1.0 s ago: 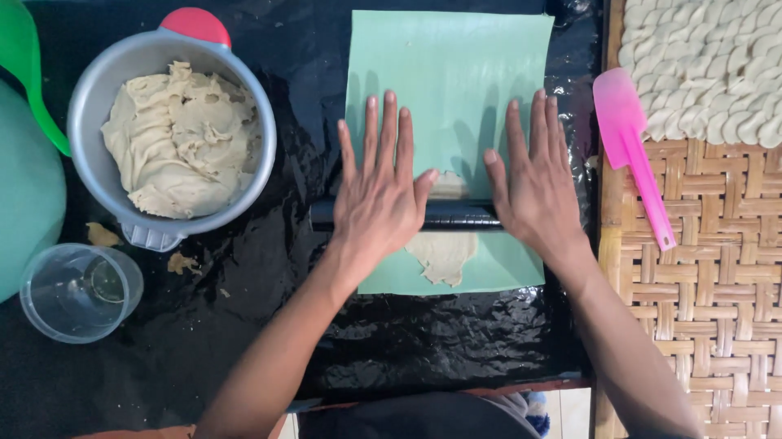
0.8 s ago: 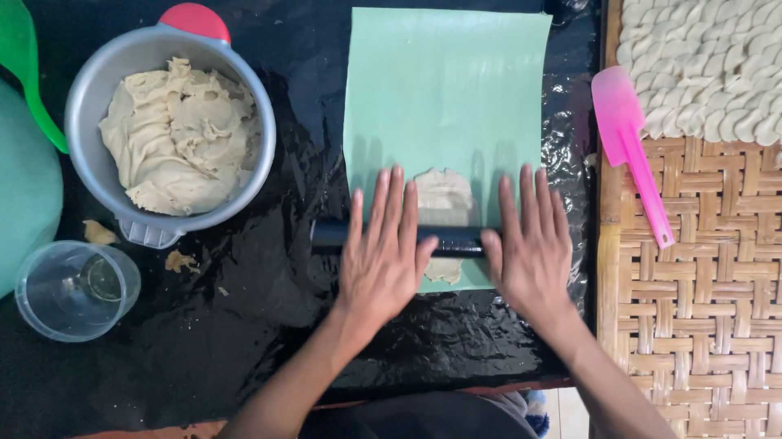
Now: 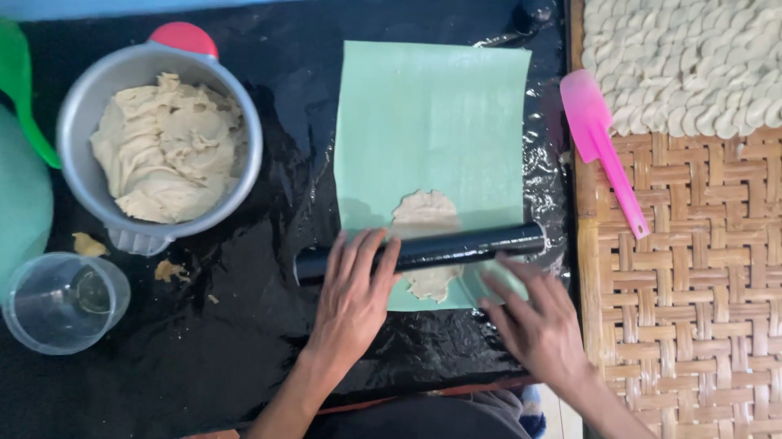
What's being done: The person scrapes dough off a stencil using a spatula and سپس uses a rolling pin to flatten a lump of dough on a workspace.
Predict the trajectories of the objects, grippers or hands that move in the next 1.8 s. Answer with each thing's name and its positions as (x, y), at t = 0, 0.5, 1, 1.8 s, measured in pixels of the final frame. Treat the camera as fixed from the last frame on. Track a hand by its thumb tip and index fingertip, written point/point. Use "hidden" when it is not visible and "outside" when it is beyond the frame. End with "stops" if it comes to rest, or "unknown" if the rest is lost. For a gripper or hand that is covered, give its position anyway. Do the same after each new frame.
black rolling pin: (420, 252) (428, 211) (426, 199) (427, 181)
left hand: (396, 274)/(395, 237) (427, 193)/(401, 142) (426, 142)/(402, 93) (427, 158)/(402, 107)
right hand: (482, 305)/(485, 271) (474, 200)/(488, 153) (485, 135)/(499, 98) (473, 158)/(482, 113)

